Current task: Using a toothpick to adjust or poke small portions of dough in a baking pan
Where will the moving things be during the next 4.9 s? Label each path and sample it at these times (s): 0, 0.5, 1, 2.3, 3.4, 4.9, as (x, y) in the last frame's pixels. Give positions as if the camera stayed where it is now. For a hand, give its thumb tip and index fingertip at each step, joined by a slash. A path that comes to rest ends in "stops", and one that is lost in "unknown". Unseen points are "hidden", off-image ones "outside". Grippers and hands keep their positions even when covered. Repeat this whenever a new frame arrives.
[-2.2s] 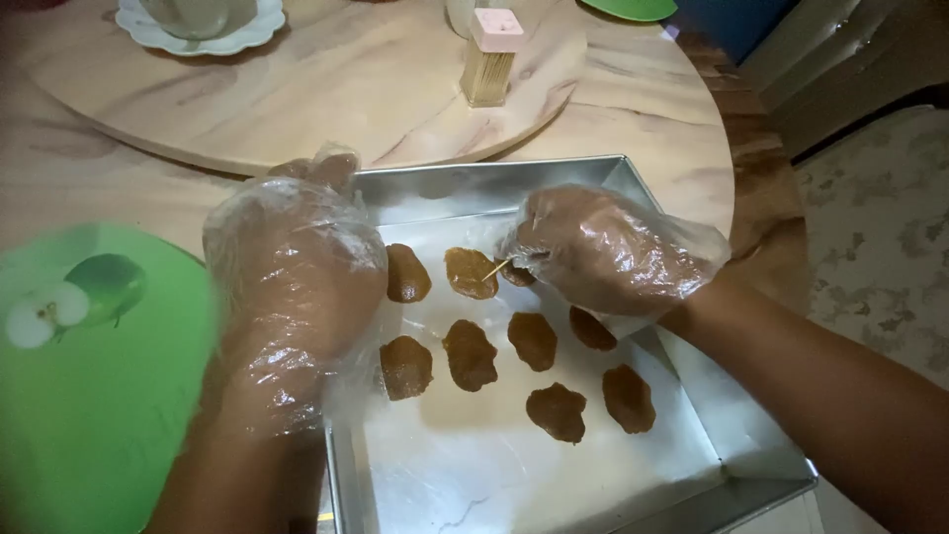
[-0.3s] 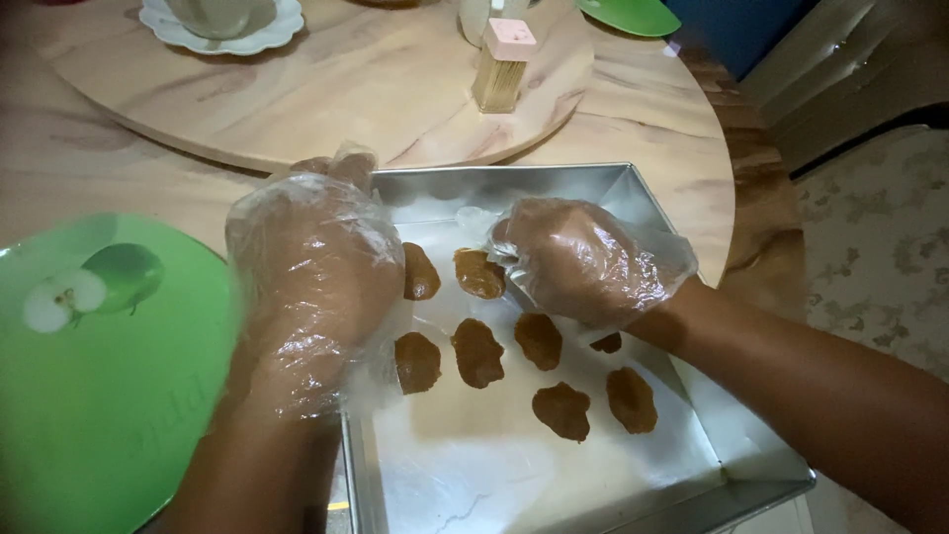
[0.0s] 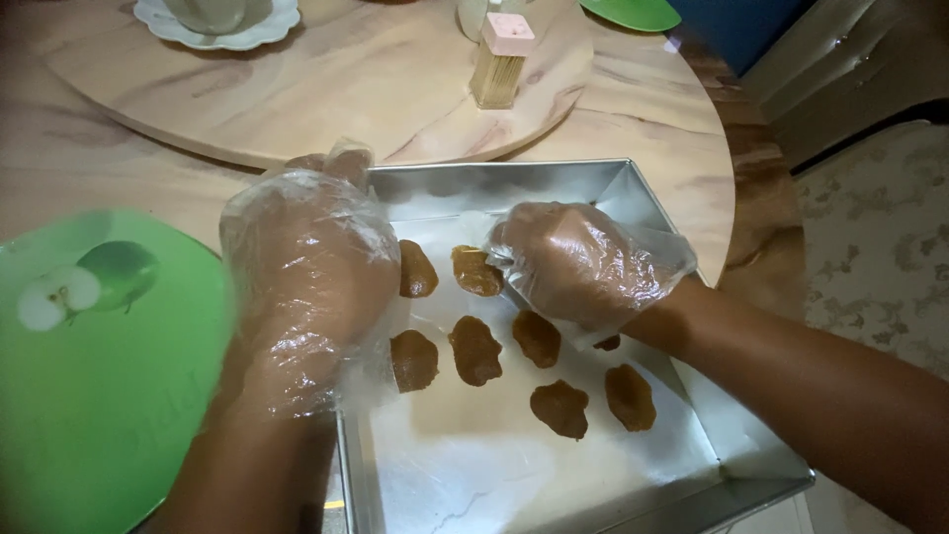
wooden toothpick: (476, 249) (486, 263) (490, 270) hidden hidden hidden
left hand: (340, 210)/(369, 210) (329, 230)/(374, 212) (335, 226)/(362, 207) (346, 247)/(370, 215) (355, 194)/(379, 208) (354, 193)/(374, 194)
right hand: (550, 236)/(544, 247) (549, 276)/(534, 313) (566, 278)/(490, 328) (543, 297)/(505, 285) (482, 218)/(475, 239) (493, 217)/(484, 229)

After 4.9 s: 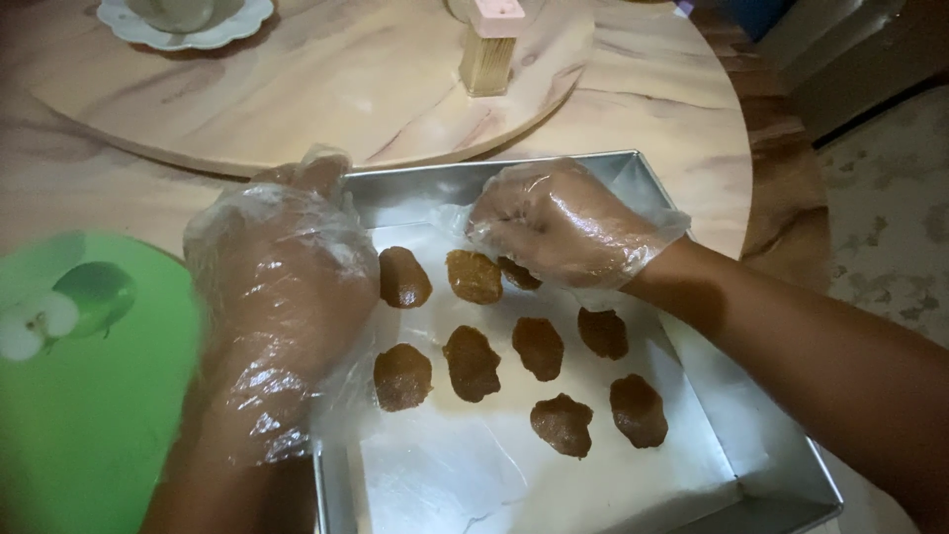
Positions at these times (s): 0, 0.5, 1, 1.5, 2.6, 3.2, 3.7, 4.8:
wooden toothpick: hidden (469, 252) (459, 269) (456, 270) (484, 261) (494, 269) (482, 267) (481, 280)
left hand: (327, 207)/(352, 205) (315, 226)/(348, 219) (355, 262)/(350, 223) (324, 224)/(347, 213) (317, 202)/(344, 215) (305, 224)/(352, 210) (311, 198)/(343, 210) (305, 225)/(344, 219)
right hand: (482, 223)/(474, 235) (480, 227)/(472, 234) (467, 251)/(461, 257) (467, 249)/(460, 253) (489, 237)/(479, 241) (498, 246)/(495, 259) (491, 249)/(478, 247) (493, 259)/(481, 267)

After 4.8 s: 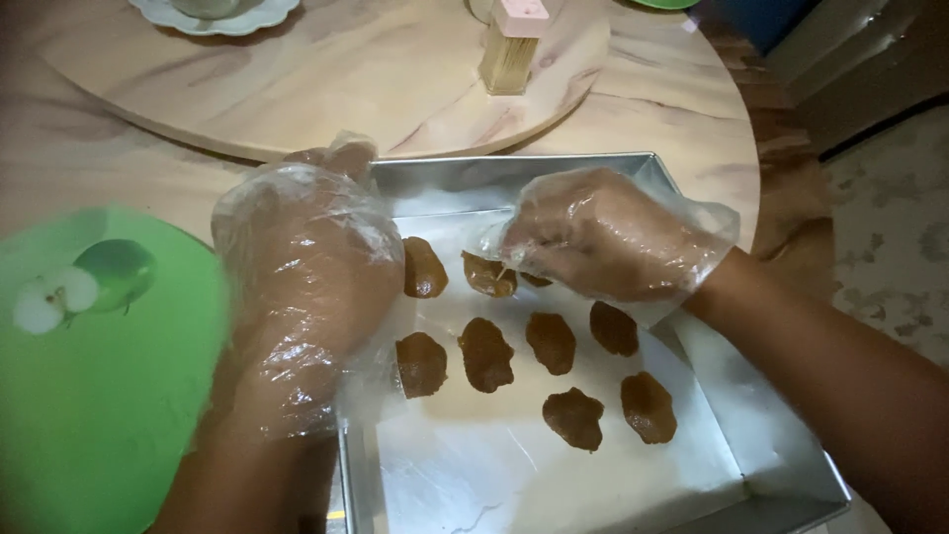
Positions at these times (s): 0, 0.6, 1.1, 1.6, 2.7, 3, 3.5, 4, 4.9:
wooden toothpick: (501, 271) (512, 264) (517, 242) hidden hidden hidden hidden hidden hidden
square metal baking pan: (549, 356) (547, 360) (551, 359) (560, 362) (559, 384) (560, 368) (586, 359) (586, 359) (575, 364)
left hand: (334, 209)/(370, 205) (339, 218)/(364, 204) (342, 184)/(378, 185) (346, 201)/(361, 197) (410, 422)/(391, 362) (382, 426)/(407, 364) (404, 393)/(400, 427) (406, 362)/(387, 357) (324, 263)/(325, 274)
right hand: (514, 251)/(501, 259) (519, 245)/(508, 248) (528, 224)/(514, 227) (462, 226)/(431, 202) (432, 231)/(429, 237) (406, 234)/(422, 252) (414, 246)/(429, 260) (432, 230)/(439, 247) (503, 272)/(477, 262)

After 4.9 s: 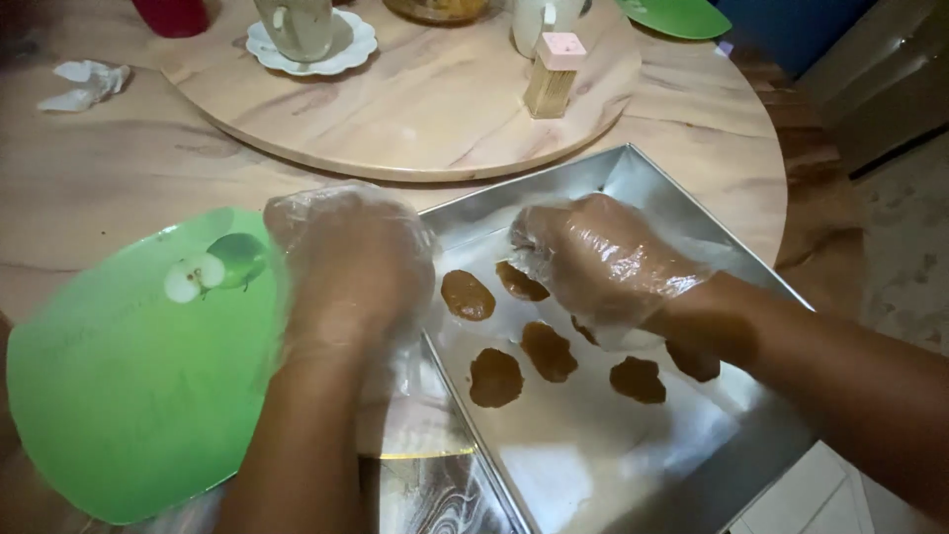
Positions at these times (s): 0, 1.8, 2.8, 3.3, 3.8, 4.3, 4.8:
wooden toothpick: hidden (465, 282) (466, 286) (466, 288) (465, 298) (479, 301) (485, 301)
left hand: (406, 251)/(404, 261) (389, 376)/(417, 298) (422, 305)/(424, 267) (422, 297)/(432, 281) (406, 405)/(418, 264) (404, 418)/(418, 257) (408, 367)/(435, 303)
right hand: (548, 259)/(526, 253) (503, 371)/(506, 328) (534, 358)/(521, 332) (555, 356)/(515, 309) (553, 349)/(531, 336) (537, 337)/(534, 329) (583, 268)/(560, 276)

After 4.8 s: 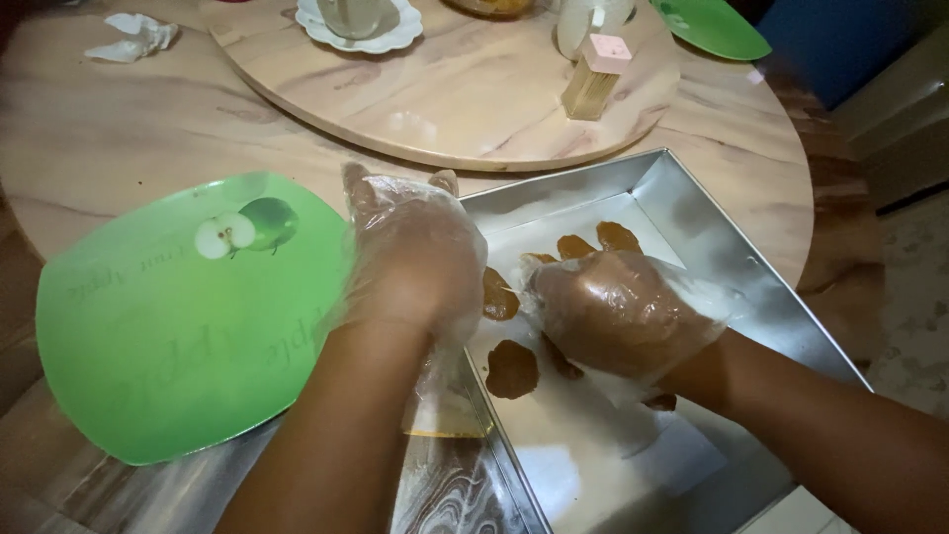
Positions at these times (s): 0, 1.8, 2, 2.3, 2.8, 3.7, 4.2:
wooden toothpick: (509, 289) hidden hidden (487, 271) (488, 277) (512, 308) (529, 275)
left hand: (431, 342)/(461, 284) (438, 409)/(461, 309) (429, 397)/(464, 286) (428, 371)/(445, 279) (416, 391)/(451, 261) (441, 383)/(457, 256) (431, 369)/(480, 303)
right hand: (611, 266)/(586, 272) (514, 309)/(519, 325) (561, 290)/(571, 316) (524, 285)/(532, 312) (524, 281)/(543, 307) (541, 316)/(552, 330) (619, 252)/(546, 271)

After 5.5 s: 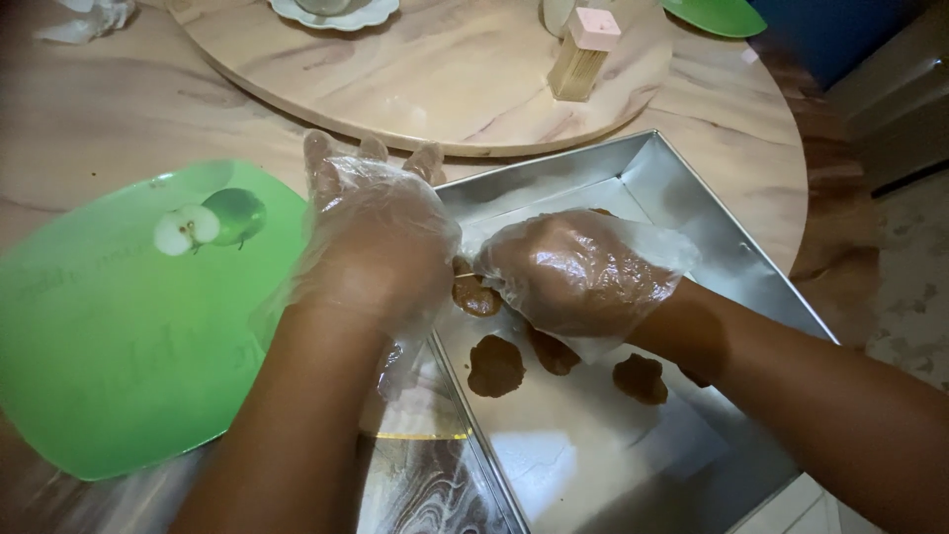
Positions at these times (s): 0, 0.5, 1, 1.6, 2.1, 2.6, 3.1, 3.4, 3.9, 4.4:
wooden toothpick: (467, 276) (472, 276) (475, 277) (494, 259) (484, 261) (488, 252) (489, 249) (494, 243) (489, 283) (477, 290)
left hand: (397, 292)/(429, 267) (422, 283)/(439, 273) (405, 317)/(438, 281) (407, 299)/(443, 274) (407, 297)/(452, 284) (409, 293)/(462, 292) (406, 290)/(472, 301) (402, 291)/(478, 308) (427, 274)/(461, 292) (427, 280)/(447, 290)
right hand: (509, 266)/(517, 318) (535, 254)/(545, 286) (548, 262)/(524, 289) (532, 241)/(523, 254) (500, 244)/(502, 251) (512, 231)/(506, 232) (508, 232)/(522, 245) (534, 221)/(527, 228) (564, 260)/(606, 307) (520, 296)/(550, 332)

